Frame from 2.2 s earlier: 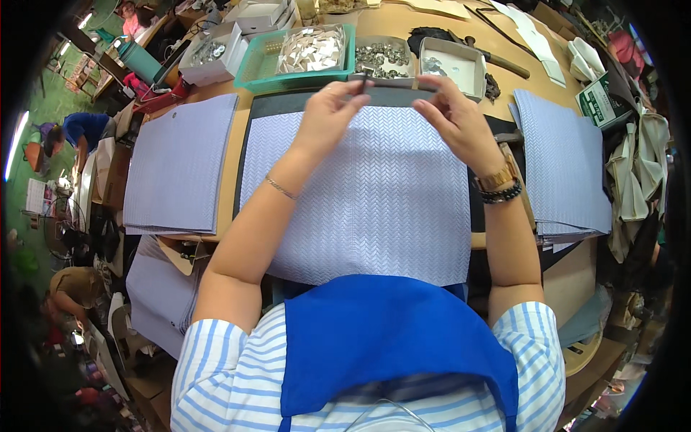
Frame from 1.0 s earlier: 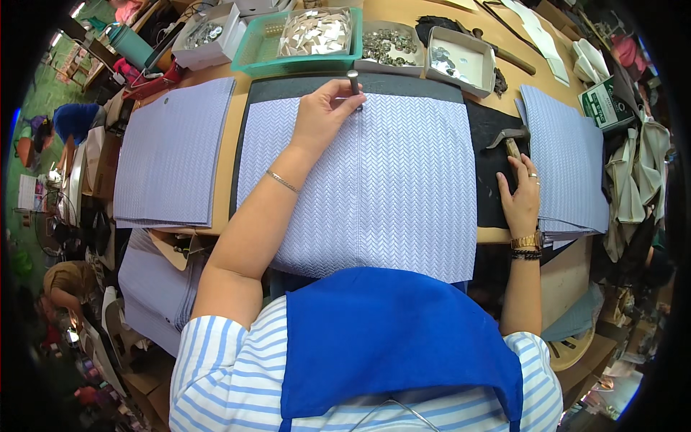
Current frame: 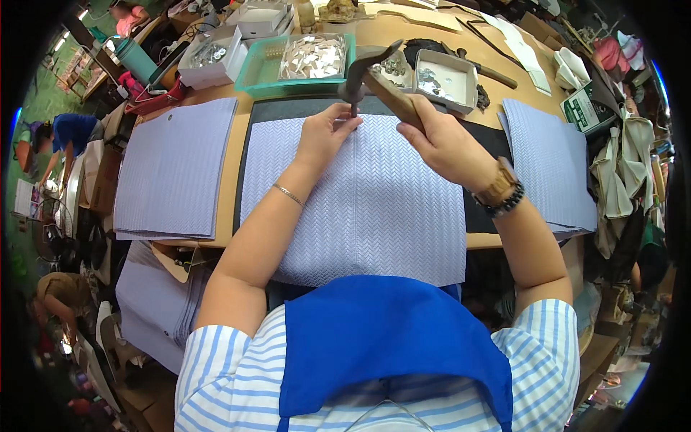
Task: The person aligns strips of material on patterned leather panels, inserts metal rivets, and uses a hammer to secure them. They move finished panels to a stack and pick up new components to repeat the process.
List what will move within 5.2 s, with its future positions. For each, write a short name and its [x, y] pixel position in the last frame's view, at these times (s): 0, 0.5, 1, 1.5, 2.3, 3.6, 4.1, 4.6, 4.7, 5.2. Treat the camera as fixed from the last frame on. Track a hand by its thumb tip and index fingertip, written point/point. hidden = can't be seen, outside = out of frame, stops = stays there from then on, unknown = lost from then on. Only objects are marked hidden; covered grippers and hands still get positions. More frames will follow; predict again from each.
wooden-handled cobbler's hammer: [393, 99] [496, 161] [467, 147] stops
small metal chisel punch: [354, 107] [377, 104] [449, 73] [448, 76] [445, 81] stops
lavender patterned leather panel: [355, 197] [355, 197] [355, 197] [356, 192] [356, 193] [352, 200] [355, 220] stops
left hand: [358, 119]/[355, 114] [369, 123]/[371, 114] [354, 126]/[348, 105] [347, 121]/[342, 118] [347, 117]/[347, 108] [344, 134]/[350, 126] [351, 177]/[352, 169] [361, 175]/[359, 170] stops
right hand: [409, 122]/[411, 97] [487, 172]/[497, 146] [459, 79]/[459, 74] [439, 90]/[441, 87] [361, 132]/[362, 119] [367, 135]/[363, 125] [373, 181]/[371, 171] [354, 76]/[356, 71] [339, 64]/[341, 60] [334, 63]/[336, 62]

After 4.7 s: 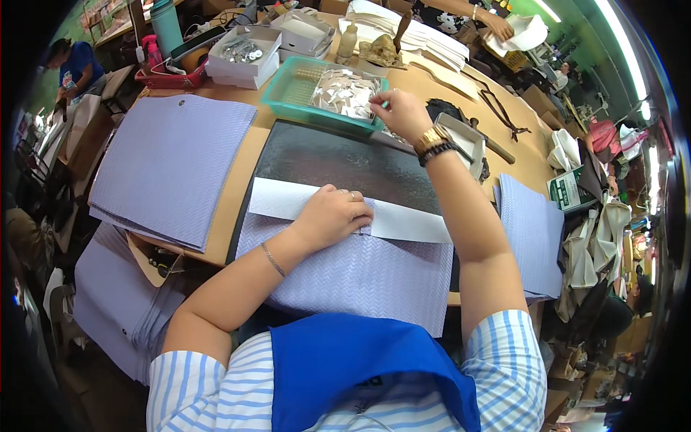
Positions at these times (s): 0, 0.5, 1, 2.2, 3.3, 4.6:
small white backing square: hidden [359, 104] [366, 112] [366, 211] stops
left hand: [368, 222]/[366, 217] [365, 225]/[365, 218] [365, 225]/[365, 215] [362, 217]/[361, 207] [358, 213]/[363, 196] [357, 212]/[356, 199]
right hand: [371, 108]/[372, 104] [362, 104]/[363, 103] [369, 117]/[371, 114] [372, 215]/[371, 211] [370, 212]/[375, 204] [370, 210]/[376, 199]

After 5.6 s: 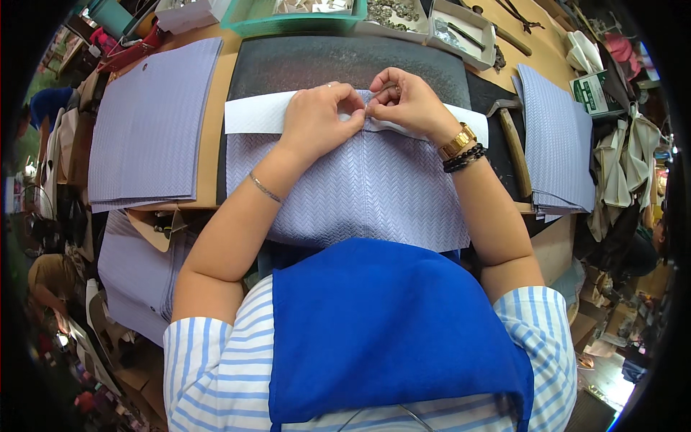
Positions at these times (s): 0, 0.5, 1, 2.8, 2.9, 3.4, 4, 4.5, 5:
small white backing square: [366, 110] [366, 110] [370, 111] [372, 91] [367, 102] [363, 112] [360, 116] [358, 115] [370, 115]
left hand: [359, 113]/[354, 106] [362, 112]/[358, 106] [364, 117]/[358, 111] [358, 106]/[359, 96] [356, 114]/[358, 97] [356, 111]/[355, 88] [352, 114]/[352, 89] [352, 111]/[351, 86] [364, 118]/[363, 110]
right hand: [371, 110]/[374, 93] [372, 104]/[373, 88] [372, 100]/[375, 89] [376, 96]/[373, 91] [376, 98]/[372, 95] [369, 109]/[370, 104] [369, 112]/[369, 104] [365, 111]/[367, 107] [440, 42]/[443, 38]

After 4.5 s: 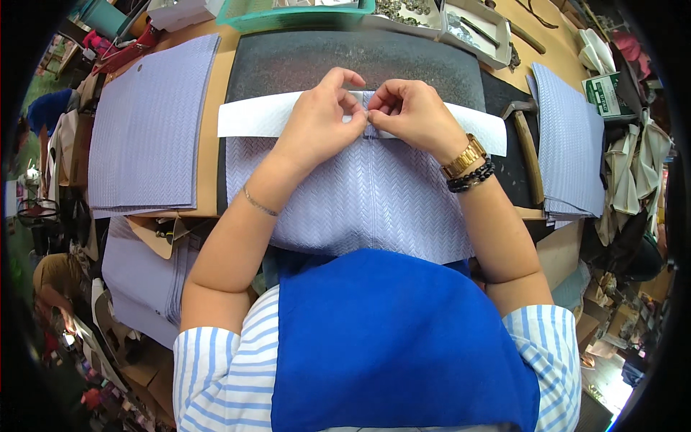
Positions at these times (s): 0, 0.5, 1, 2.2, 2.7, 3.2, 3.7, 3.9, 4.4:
left hand: [361, 112]/[359, 84] [374, 120]/[373, 112] [367, 120]/[368, 113] [371, 126]/[367, 97] [371, 119]/[368, 104] [355, 112]/[363, 89] [361, 113]/[365, 99] [366, 117]/[366, 112] [372, 124]/[369, 113]
right hand: [375, 113]/[377, 107] [455, 38]/[458, 33] [462, 32]/[462, 30] [385, 127]/[377, 119] [387, 124]/[382, 111] [382, 124]/[379, 111] [377, 124]/[378, 98] [380, 121]/[382, 97] [384, 123]/[386, 103]

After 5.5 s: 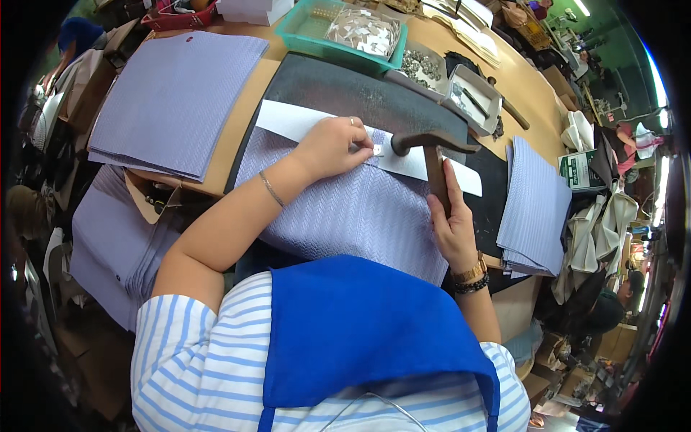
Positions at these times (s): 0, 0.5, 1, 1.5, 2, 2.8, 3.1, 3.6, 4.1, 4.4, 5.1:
wooden-handled cobbler's hammer: [436, 176] [421, 172] [410, 157] [428, 168] [503, 196] [419, 159] [415, 165] [495, 196] stops
lavender patterned leather panel: [354, 200] [348, 200] [351, 199] [354, 199] [374, 187] [367, 199] [367, 201] [367, 176] [362, 165] [201, 98] [174, 99]
round metal snap fastener: hidden hidden hidden hidden hidden hidden hidden [387, 109] [389, 108] [229, 17] [187, 40]
left hand: [369, 152]/[367, 147] [367, 153]/[365, 147] [373, 166]/[373, 96] [372, 168]/[369, 87] [344, 157]/[359, 120] [361, 181]/[364, 159] [361, 181]/[365, 158] [289, 108]/[278, 80] [270, 127]/[275, 96] [140, 53]/[135, 28] [179, 69]/[150, 69]
right hand: [428, 200]/[444, 161] [420, 196]/[430, 154] [421, 184]/[403, 147] [430, 189]/[435, 147] [494, 205]/[511, 185] [426, 188]/[422, 150] [421, 190]/[423, 151] [488, 208]/[503, 188] [495, 328]/[493, 304] [570, 380]/[549, 388] [513, 217]/[524, 204]

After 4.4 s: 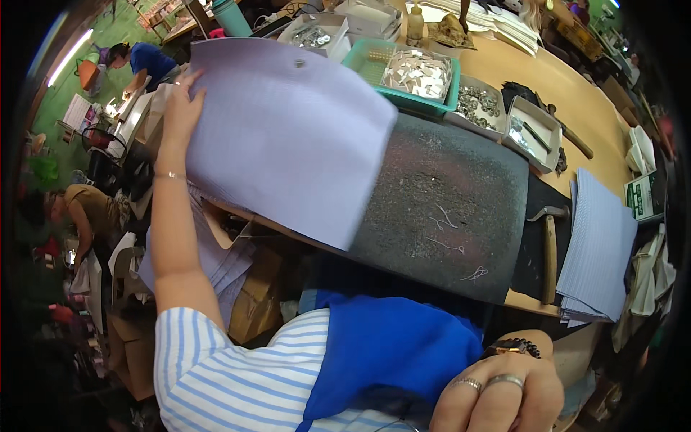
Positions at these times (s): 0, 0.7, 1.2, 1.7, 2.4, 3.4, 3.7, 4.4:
lavender patterned leather panel: [281, 138] [256, 134] [264, 129] stops
lavender patterned leather panel: [599, 245] [603, 246] [489, 244] [446, 218] [437, 223] stops
round metal snap fastener: [300, 64] [265, 80] [273, 79] stops
round metal snap fastener: hidden hidden hidden hidden [463, 134] [459, 151] [463, 157] [451, 155]
left hand: [220, 93]/[212, 70] [260, 107]/[233, 104] [360, 171]/[385, 178] [369, 197]/[367, 161] [453, 140]/[460, 132] [454, 147]/[458, 143] [446, 151]/[441, 136] [447, 147]/[448, 133]
right hand: outside [578, 264]/[590, 251] [487, 218]/[483, 199] [494, 126]/[498, 119] [472, 137]/[467, 132] [461, 156]/[465, 145] [463, 161]/[467, 154] [454, 163]/[458, 157]

